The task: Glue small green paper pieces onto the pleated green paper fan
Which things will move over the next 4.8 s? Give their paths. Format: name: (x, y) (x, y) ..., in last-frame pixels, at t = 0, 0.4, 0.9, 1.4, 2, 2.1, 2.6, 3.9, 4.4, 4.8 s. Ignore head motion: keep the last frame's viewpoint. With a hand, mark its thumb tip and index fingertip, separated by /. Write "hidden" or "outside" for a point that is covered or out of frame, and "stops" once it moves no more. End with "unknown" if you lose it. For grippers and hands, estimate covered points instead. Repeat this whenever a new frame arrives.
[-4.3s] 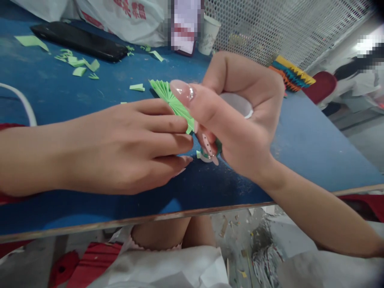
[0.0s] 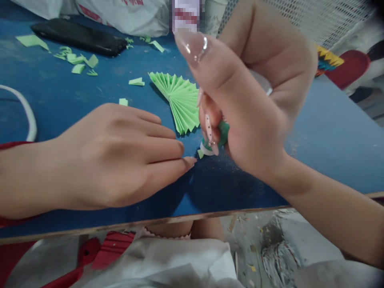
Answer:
green and white glue stick: hidden hidden (298, 96) (258, 101) (240, 115) (236, 119) (217, 137) (215, 137) (211, 140) (213, 140)
small green paper piece: hidden (206, 155) (204, 143) (177, 136) (178, 138) (180, 142) stops
small green paper piece: hidden (244, 140) (244, 140) (200, 120) (199, 121) (198, 124) hidden hidden hidden hidden

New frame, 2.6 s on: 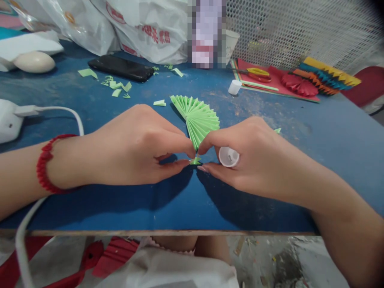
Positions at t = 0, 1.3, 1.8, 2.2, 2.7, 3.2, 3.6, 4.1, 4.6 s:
green and white glue stick: (229, 156) (226, 156) (223, 158) (225, 158) (248, 129) (231, 134) (225, 136) (228, 134) (232, 130)
small green paper piece: (194, 162) (195, 163) (194, 163) (194, 161) (217, 136) (208, 140) (209, 138) (211, 136) (212, 135)
left hand: (190, 154)/(184, 159) (192, 160)/(191, 160) (192, 156)/(193, 161) (194, 160)/(193, 157) (188, 130)/(200, 119) (192, 138)/(201, 138) (191, 138)/(201, 132) (190, 141)/(205, 140) (189, 141)/(204, 138)
right hand: (207, 163)/(202, 157) (208, 160)/(201, 161) (208, 159)/(201, 162) (210, 158)/(204, 165) (227, 133)/(222, 139) (220, 136)/(212, 140) (218, 139)/(211, 143) (217, 137)/(212, 140) (215, 134)/(212, 134)

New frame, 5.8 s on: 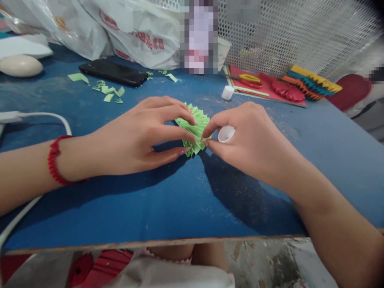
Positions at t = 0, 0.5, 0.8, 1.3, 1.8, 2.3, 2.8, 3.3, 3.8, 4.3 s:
green and white glue stick: (226, 134) (224, 139) (224, 140) (226, 141) (227, 142) (222, 141) (231, 133) (218, 144) (216, 144) (224, 140)
pleated green paper fan: (195, 128) (196, 127) (195, 126) (194, 126) (195, 126) (195, 124) (193, 125) (189, 124) (189, 126) (177, 134)
left hand: (183, 147)/(198, 143) (185, 146)/(198, 142) (185, 146)/(198, 140) (183, 146)/(197, 143) (184, 144)/(196, 144) (185, 145)/(195, 142) (176, 140)/(184, 137) (186, 146)/(165, 131) (195, 149)/(186, 90) (192, 140)/(199, 102)
right hand: (212, 138)/(204, 141) (215, 143)/(201, 142) (215, 144)/(201, 141) (217, 144)/(202, 143) (218, 143)/(203, 143) (216, 145)/(199, 143) (220, 136)/(207, 130) (219, 137)/(205, 131) (217, 142)/(200, 130) (212, 137)/(200, 123)

